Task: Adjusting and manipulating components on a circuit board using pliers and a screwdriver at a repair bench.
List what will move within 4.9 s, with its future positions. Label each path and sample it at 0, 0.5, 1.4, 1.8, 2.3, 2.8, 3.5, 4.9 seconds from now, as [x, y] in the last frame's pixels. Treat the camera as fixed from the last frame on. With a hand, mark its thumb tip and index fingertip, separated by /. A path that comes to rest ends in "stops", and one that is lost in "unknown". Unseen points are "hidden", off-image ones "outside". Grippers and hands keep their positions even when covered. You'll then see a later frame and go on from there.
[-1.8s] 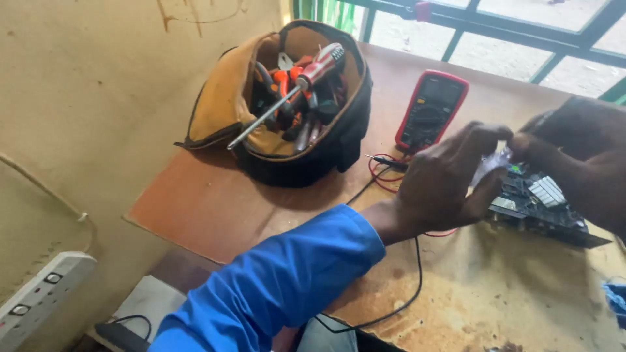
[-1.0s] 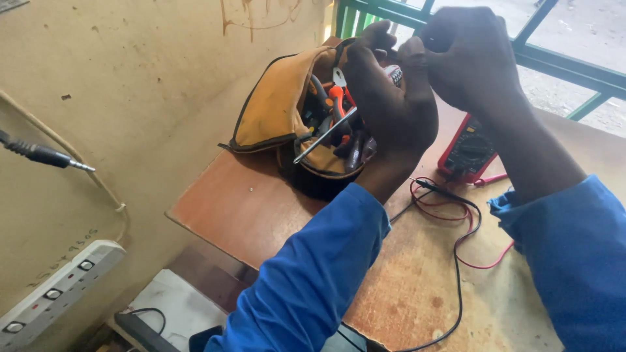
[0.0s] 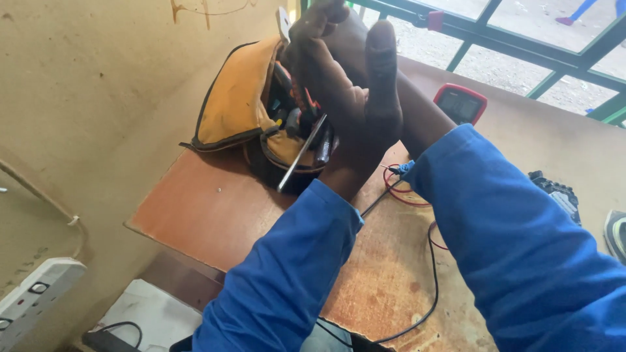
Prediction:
orange-handled pliers: [291, 49] [319, 71] [386, 126] [437, 167] [623, 217] [552, 252] [513, 264] [523, 252]
circuit board with heatsink and black panel: [558, 198] [558, 198] [558, 198] [558, 198] [558, 198] [565, 209] [545, 185] [545, 189]
long screwdriver with red and white handle: [318, 127] [318, 127] [284, 144] [295, 125] [309, 99] stops
left hand: [381, 33]/[343, 6] [458, 77]/[439, 39] [329, 59]/[336, 41] [313, 37]/[301, 19] [544, 213]/[523, 210] [529, 209]/[521, 210] [511, 187]/[517, 190] [518, 200]/[519, 203]

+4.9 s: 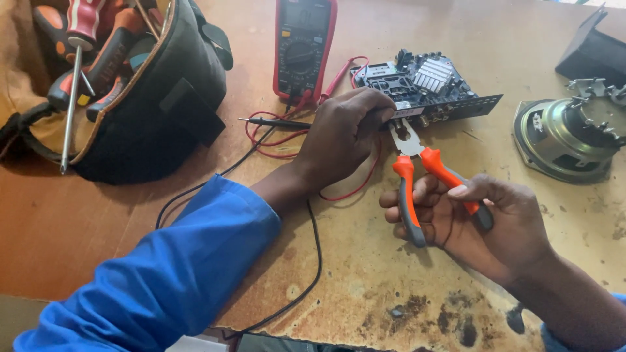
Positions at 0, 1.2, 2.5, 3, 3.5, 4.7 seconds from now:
orange-handled pliers: [423, 168] [434, 176] [432, 170] [430, 181] [433, 173] [436, 170]
left hand: [386, 110]/[390, 113] [402, 115]/[400, 122] [381, 133]/[417, 110] [381, 131]/[412, 107] stops
right hand: [461, 192]/[422, 199] [459, 204]/[412, 185] [416, 223]/[425, 177] [462, 226]/[423, 208] [465, 206]/[441, 213] [479, 193]/[447, 200]

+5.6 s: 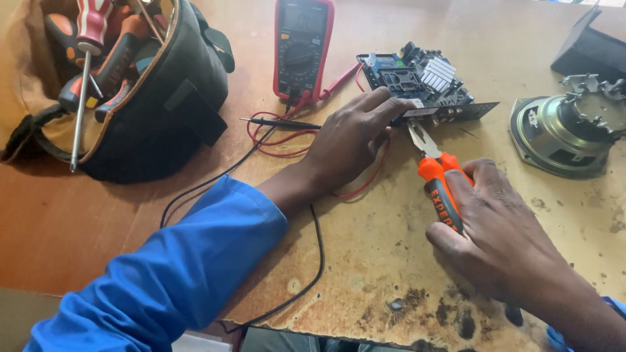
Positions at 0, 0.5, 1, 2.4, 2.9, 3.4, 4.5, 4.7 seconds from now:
orange-handled pliers: [438, 171] [426, 168] [434, 161] [423, 174] [437, 163] [439, 172] [460, 165] [458, 165]
left hand: [383, 131]/[412, 107] [373, 125]/[409, 103] [378, 127]/[411, 105] [378, 131]/[409, 107] [381, 131]/[411, 109] [388, 132]/[410, 110] [388, 144]/[413, 123] [394, 145]/[414, 124]
right hand: [435, 226]/[432, 180] [491, 197]/[426, 172] [489, 184]/[426, 151] [471, 202]/[422, 194] [496, 179]/[432, 152] [456, 203]/[430, 195] [451, 188]/[478, 180] [446, 182]/[477, 178]

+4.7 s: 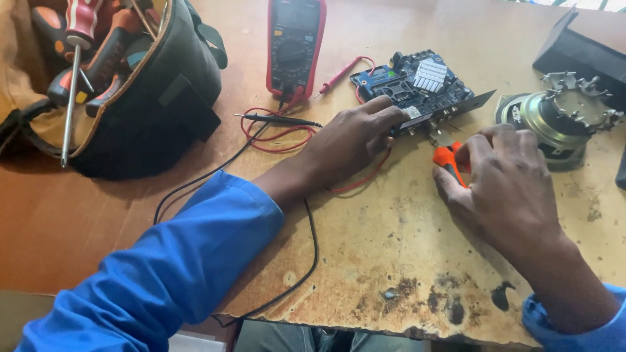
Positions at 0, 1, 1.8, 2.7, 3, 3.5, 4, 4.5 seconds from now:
orange-handled pliers: [448, 159] [447, 214] stops
left hand: [387, 141]/[406, 121] [402, 137]/[408, 135] [401, 137]/[410, 132] stops
right hand: [437, 177]/[466, 173] [403, 144]/[413, 142] [408, 158]/[408, 141] [412, 152]/[410, 134] [409, 156]/[411, 135] [409, 155]/[411, 140] stops

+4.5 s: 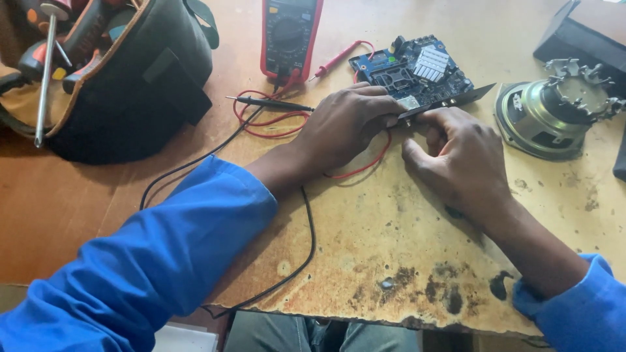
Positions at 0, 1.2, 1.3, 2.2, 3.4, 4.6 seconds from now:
right hand: [405, 144]/[412, 126] [406, 135]/[411, 126] [403, 139]/[408, 129] [401, 127]/[412, 135] stops

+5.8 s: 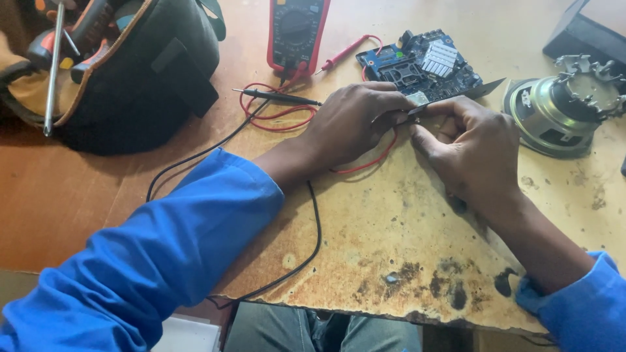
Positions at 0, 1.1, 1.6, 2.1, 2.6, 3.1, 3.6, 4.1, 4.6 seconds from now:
left hand: [405, 115]/[417, 112] [404, 113]/[416, 113] [407, 114]/[418, 112] [403, 116]/[415, 115] [407, 116]/[415, 116] [405, 118]/[417, 114] [405, 117]/[418, 112] [405, 117]/[418, 113] [406, 117]/[408, 121]
right hand: [411, 128]/[421, 114] [410, 135]/[419, 117] [406, 137]/[413, 118] [413, 117]/[419, 121] [409, 124]/[422, 122] [415, 116]/[425, 133] [405, 121]/[423, 128] [410, 124]/[426, 137] [416, 124]/[418, 129]

